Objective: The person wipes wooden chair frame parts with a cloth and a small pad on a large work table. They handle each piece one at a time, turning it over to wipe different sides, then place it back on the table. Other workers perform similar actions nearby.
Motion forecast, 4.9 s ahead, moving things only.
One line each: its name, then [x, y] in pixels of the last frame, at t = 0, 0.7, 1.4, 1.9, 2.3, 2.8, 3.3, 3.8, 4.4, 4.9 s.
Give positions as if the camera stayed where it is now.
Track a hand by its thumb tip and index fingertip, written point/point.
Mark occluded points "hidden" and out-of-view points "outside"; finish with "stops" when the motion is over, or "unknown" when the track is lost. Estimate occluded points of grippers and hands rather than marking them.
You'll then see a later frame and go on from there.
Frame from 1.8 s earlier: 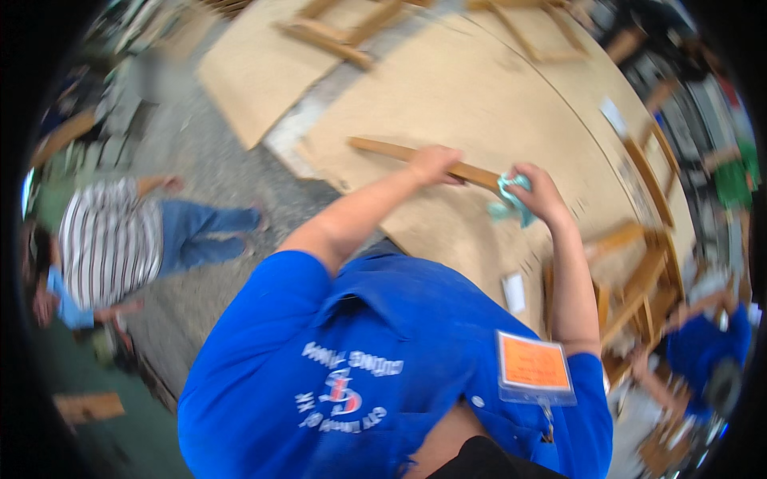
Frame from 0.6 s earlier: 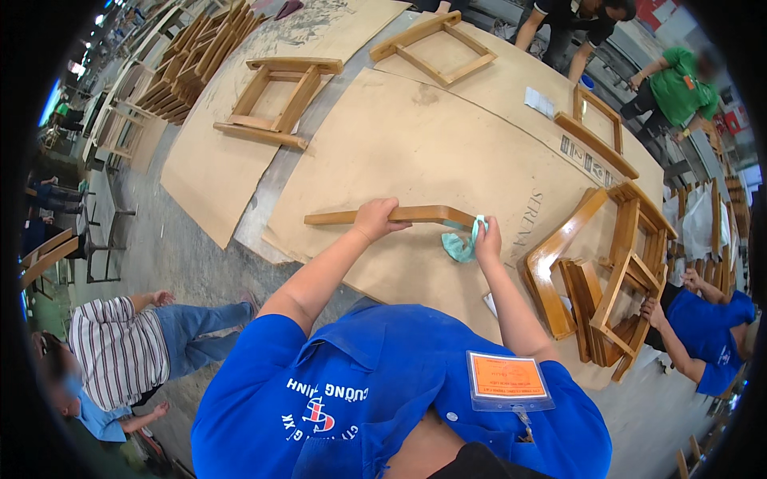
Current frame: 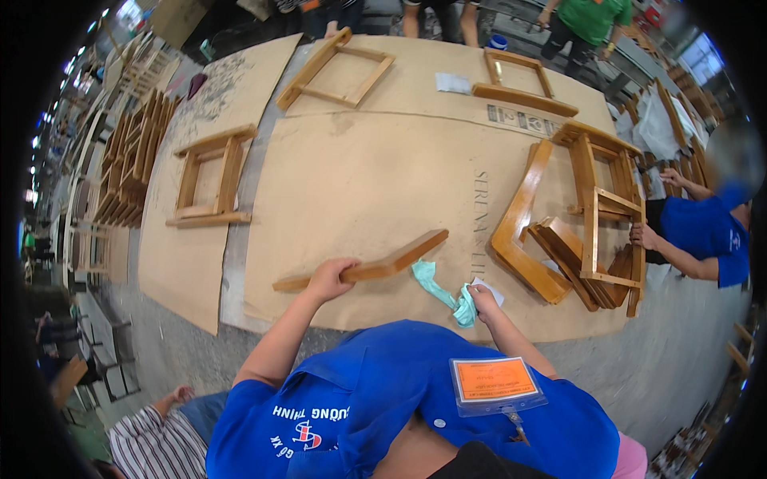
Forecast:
L-shaped wooden chair part: [372, 271] [385, 290] [386, 282] [384, 271] [379, 267] [376, 248] stops
mint green cloth: [447, 297] [446, 299] [447, 296] [463, 292] [465, 203] [438, 168] stops
small grey-white sanding pad: [489, 291] [489, 291] [489, 291] [489, 291] [489, 291] [489, 291] [483, 272] [450, 251] [434, 259] [423, 249]
left hand: [353, 283]/[358, 263] [365, 295]/[372, 276] [368, 289]/[373, 270] [367, 279]/[373, 262] [365, 277]/[371, 259] [359, 262]/[367, 247] [351, 262]/[356, 251] stops
right hand: [464, 288]/[463, 291] [444, 316]/[452, 309] [446, 313]/[455, 306] [469, 284]/[478, 276] [467, 172]/[481, 164] [470, 221]/[477, 205] [478, 281]/[483, 261] [446, 247]/[440, 234] [444, 248]/[437, 238] [420, 267]/[419, 242]

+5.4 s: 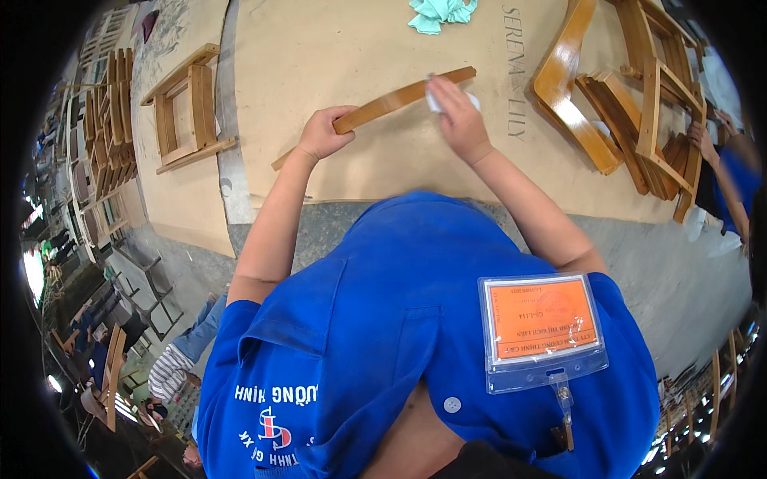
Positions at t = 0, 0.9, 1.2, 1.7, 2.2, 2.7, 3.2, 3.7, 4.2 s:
L-shaped wooden chair part: [376, 109] [369, 146] [359, 144] [359, 144] [359, 144] [359, 144] [359, 144] [359, 144] [359, 123]
small grey-white sanding pad: [446, 98] [520, 98] [520, 98] [520, 98] [520, 98] [520, 98] [520, 98] [520, 98] [507, 86]
left hand: [351, 134]/[356, 113] [356, 139]/[355, 121] [377, 230]/[384, 217] [365, 235]/[362, 219] [354, 249]/[349, 237] [376, 229]/[375, 224] [357, 171]/[351, 174] [367, 185]/[360, 187] [363, 151]/[351, 124]
right hand: [445, 109]/[432, 83] [489, 140]/[495, 120] [496, 223]/[488, 210] [501, 250]/[487, 227] [484, 247]/[476, 230] [479, 223]/[478, 219] [474, 172]/[480, 173] [501, 137]/[510, 133] [502, 103]/[521, 94]

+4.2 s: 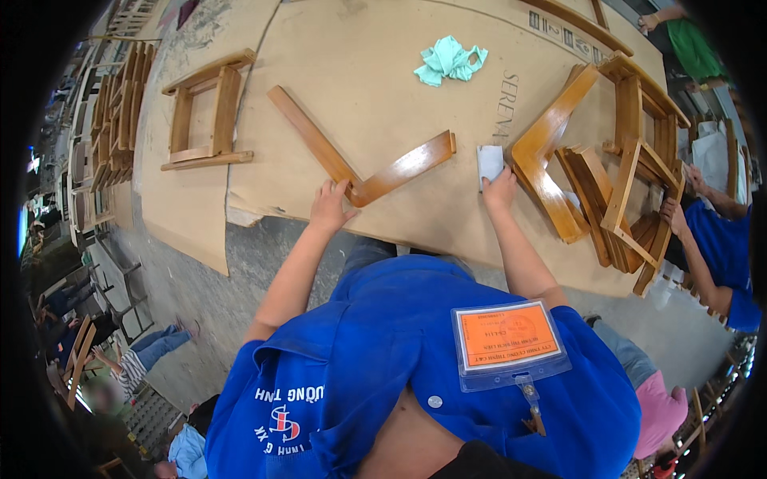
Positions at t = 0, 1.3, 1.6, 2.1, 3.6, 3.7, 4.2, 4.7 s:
L-shaped wooden chair part: [354, 188] [381, 177] [380, 173] [379, 174] [374, 171] [375, 172] [379, 173] [390, 175]
small grey-white sanding pad: [490, 164] [426, 167] [456, 123] [465, 112] [417, 177] [418, 174] [422, 178] [448, 149]
left hand: [354, 211]/[346, 184] [361, 208]/[354, 159] [359, 210]/[352, 160] [358, 209]/[350, 159] [357, 204]/[346, 156] [357, 204]/[346, 155] [357, 203]/[350, 156] [396, 180]/[387, 145]
right hand: [484, 178]/[503, 169] [426, 172]/[416, 153] [447, 148]/[436, 130] [451, 131]/[442, 113] [412, 179]/[401, 164] [417, 177]/[403, 164] [421, 185]/[408, 169] [440, 160]/[433, 139]

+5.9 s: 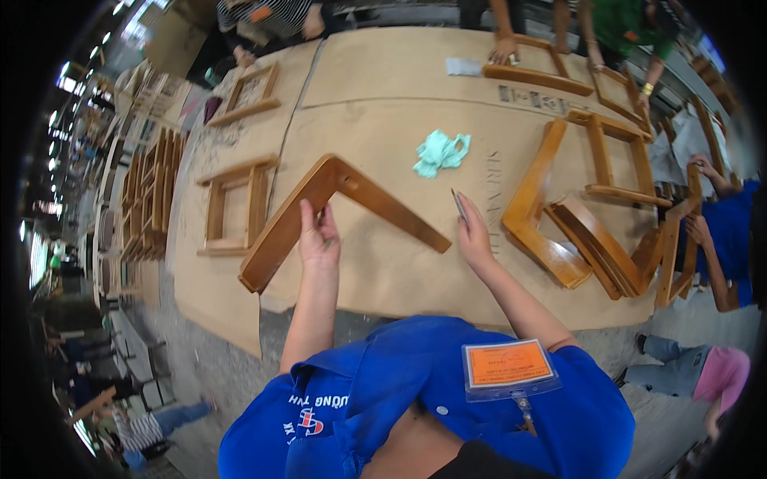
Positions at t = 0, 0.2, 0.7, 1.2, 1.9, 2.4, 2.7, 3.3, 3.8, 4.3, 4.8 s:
L-shaped wooden chair part: [336, 171] [339, 172] [367, 157] [359, 157] [331, 185] [348, 189] [357, 239] [383, 257] [318, 226] [311, 244] [313, 244]
small grey-white sanding pad: [459, 206] [391, 197] [399, 190] [372, 194] [440, 242] [450, 248] [442, 230] [395, 250] [343, 241] [387, 246] [398, 249]
left hand: [298, 200]/[304, 194] [309, 209]/[312, 201] [307, 203]/[333, 183] [320, 212]/[335, 182] [293, 234]/[308, 207] [308, 245]/[319, 208] [326, 237]/[341, 222] [356, 194]/[382, 198] [308, 189]/[312, 179] [293, 212]/[300, 197] [296, 212]/[300, 196]
right hand: [461, 221]/[460, 197] [401, 215]/[397, 184] [391, 208]/[400, 174] [377, 213]/[376, 182] [436, 242]/[439, 233] [454, 257]/[458, 239] [435, 250]/[437, 210] [388, 273]/[395, 233] [355, 256]/[342, 228] [397, 250]/[391, 235] [413, 262]/[408, 239]

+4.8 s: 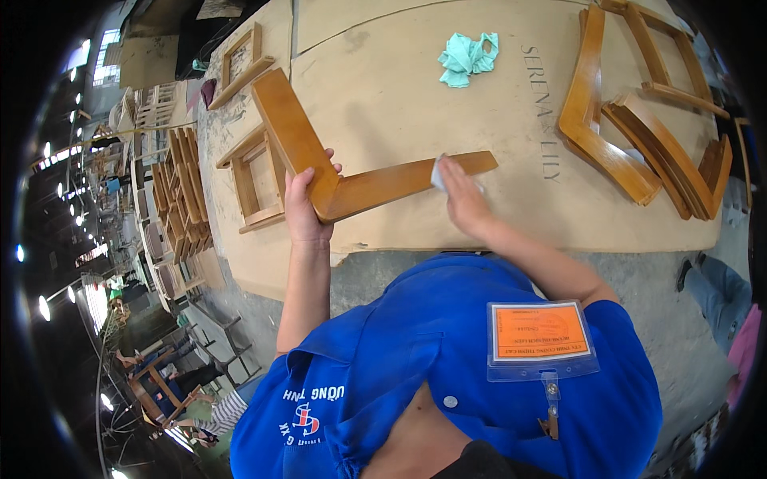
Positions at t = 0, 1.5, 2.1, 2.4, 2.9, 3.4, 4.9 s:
L-shaped wooden chair part: [340, 199] [384, 181] [366, 219] [316, 247] [250, 259] [287, 232] [288, 235]
small grey-white sanding pad: [445, 176] [420, 86] [491, 90] [463, 111] [380, 147] [371, 147] [465, 196]
rectangular wooden chair frame: [255, 178] [255, 178] [255, 178] [255, 178] [255, 178] [255, 178] [262, 153]
left hand: [310, 170]/[310, 150] [364, 121]/[380, 98] [363, 186]/[356, 170] [282, 230]/[289, 219] [245, 277]/[248, 269] [289, 238]/[298, 232] [275, 172]/[270, 186]
right hand: [464, 188]/[454, 162] [422, 79]/[384, 66] [495, 100]/[480, 67] [473, 125]/[451, 97] [394, 156]/[368, 139] [387, 157]/[358, 140] [471, 208]/[458, 183]

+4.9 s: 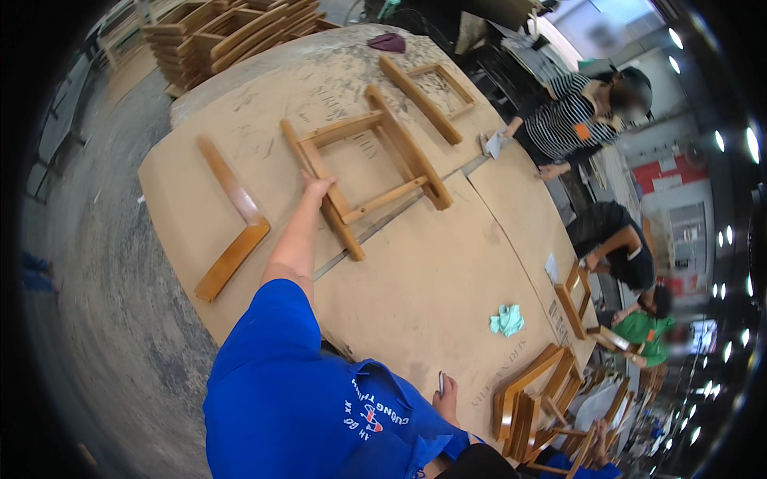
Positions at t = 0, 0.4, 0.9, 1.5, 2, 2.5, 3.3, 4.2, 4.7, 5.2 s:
L-shaped wooden chair part: [254, 222] [255, 224] [271, 186] [284, 192] stops
small grey-white sanding pad: [441, 383] [437, 381] [422, 379] [496, 397] [500, 383] [502, 409] [441, 389] [453, 385] [451, 387] [437, 382]
L-shaped wooden chair part: [507, 393] [507, 393] [507, 393] [507, 393] [505, 382] [510, 400] [483, 387] [497, 405] stops
left hand: [333, 180]/[303, 169] [263, 243]/[242, 221] [268, 223]/[260, 204] [298, 238]/[296, 214] [331, 306]/[336, 285] [497, 355]/[488, 348] [489, 390]/[500, 373] [513, 392]/[513, 382] stops
right hand: [438, 392]/[444, 374] [431, 391]/[438, 374] [418, 390]/[425, 377] [485, 402]/[498, 398] [489, 391]/[504, 384] [486, 417]/[512, 400] [442, 396]/[444, 383] [446, 388]/[450, 375] [445, 386]/[450, 372] [436, 380]/[442, 367]

